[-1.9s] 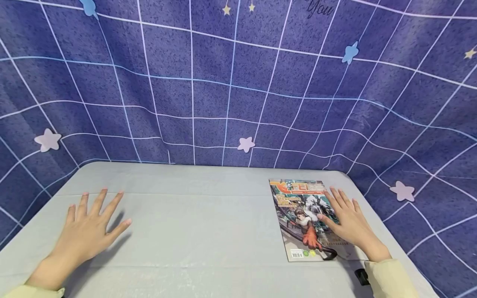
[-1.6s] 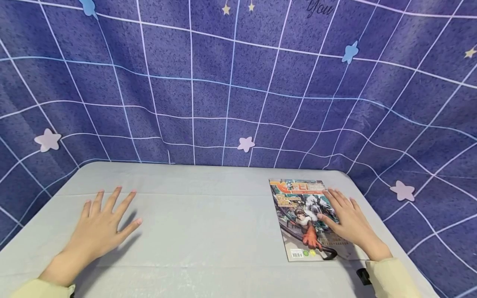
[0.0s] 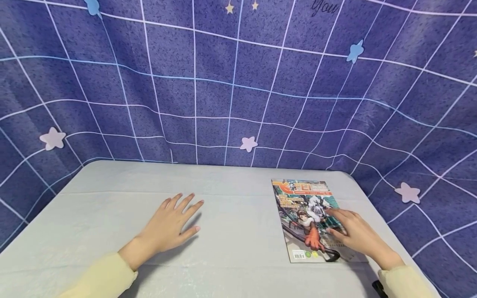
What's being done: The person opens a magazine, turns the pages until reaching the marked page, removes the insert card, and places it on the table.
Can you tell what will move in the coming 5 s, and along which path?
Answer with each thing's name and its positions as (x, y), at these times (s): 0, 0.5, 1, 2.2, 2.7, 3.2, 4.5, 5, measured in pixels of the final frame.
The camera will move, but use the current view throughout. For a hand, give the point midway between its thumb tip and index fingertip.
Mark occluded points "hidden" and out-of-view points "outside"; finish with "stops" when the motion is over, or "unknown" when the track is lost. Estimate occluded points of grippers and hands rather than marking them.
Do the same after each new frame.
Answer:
left hand: (196, 214) (215, 221) (236, 225) (273, 231) (282, 235) (286, 241) (290, 250) (292, 252)
right hand: (321, 219) (321, 226) (325, 232) (331, 247) (331, 252) (332, 253) (341, 250) (340, 248)

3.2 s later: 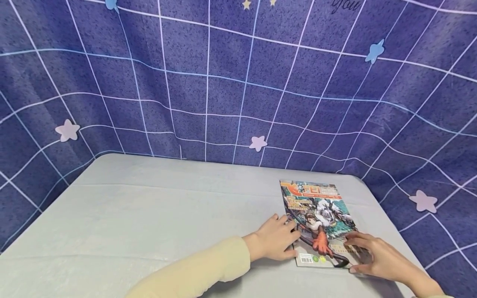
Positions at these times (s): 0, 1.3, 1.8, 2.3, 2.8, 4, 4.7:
left hand: (294, 244) (298, 253) (299, 255) (305, 260) (305, 257) (309, 250) (311, 247)
right hand: (341, 258) (350, 256) (349, 254) (348, 245) (349, 241) (360, 222) (353, 238)

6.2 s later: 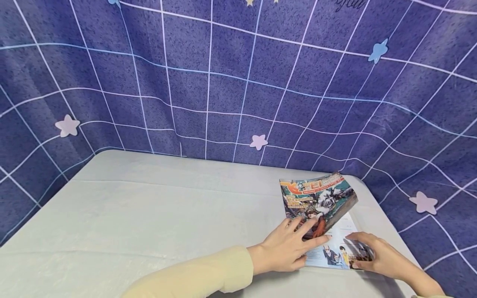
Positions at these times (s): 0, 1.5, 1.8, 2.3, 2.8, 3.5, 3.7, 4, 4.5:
illustrated magazine: (320, 221) (319, 221) (319, 221) (317, 221) (311, 220) (305, 220) (300, 220) (289, 220) (288, 220)
left hand: (314, 247) (303, 239) (302, 239) (300, 238) (296, 238) (295, 239) (294, 240) (289, 243) (286, 249)
right hand: (343, 252) (344, 258) (344, 258) (346, 258) (349, 258) (349, 259) (349, 259) (350, 259) (350, 255)

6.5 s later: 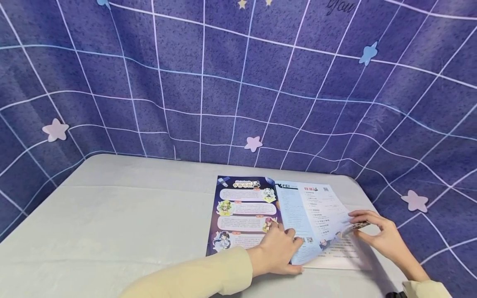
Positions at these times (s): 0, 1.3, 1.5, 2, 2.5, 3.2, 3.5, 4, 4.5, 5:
left hand: (295, 256) (294, 250) (294, 249) (295, 244) (296, 235) (297, 236) (297, 239) (297, 243) (295, 243) (292, 245)
right hand: (348, 229) (350, 218) (350, 217) (343, 228) (335, 239) (333, 248) (334, 251) (333, 256) stops

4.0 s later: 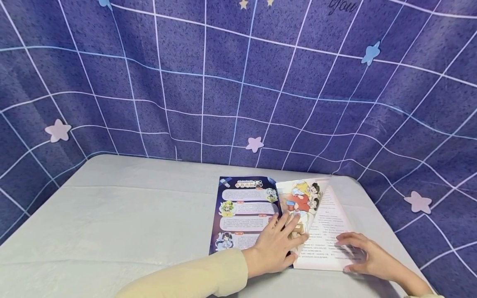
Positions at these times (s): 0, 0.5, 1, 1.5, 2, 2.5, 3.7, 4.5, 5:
left hand: (299, 244) (296, 244) (294, 247) (296, 249) (294, 251) (293, 252) (291, 256) (296, 256) (296, 256)
right hand: (335, 258) (335, 260) (336, 259) (341, 260) (343, 259) (344, 258) (344, 242) (343, 234) (343, 231)

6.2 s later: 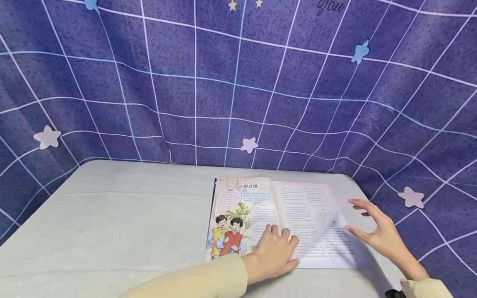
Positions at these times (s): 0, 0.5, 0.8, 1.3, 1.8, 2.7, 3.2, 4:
left hand: (291, 250) (293, 244) (296, 240) (297, 242) (296, 244) (293, 247) (291, 246) (293, 249)
right hand: (344, 215) (338, 226) (334, 232) (332, 242) (333, 248) (331, 257) (333, 255) (336, 250)

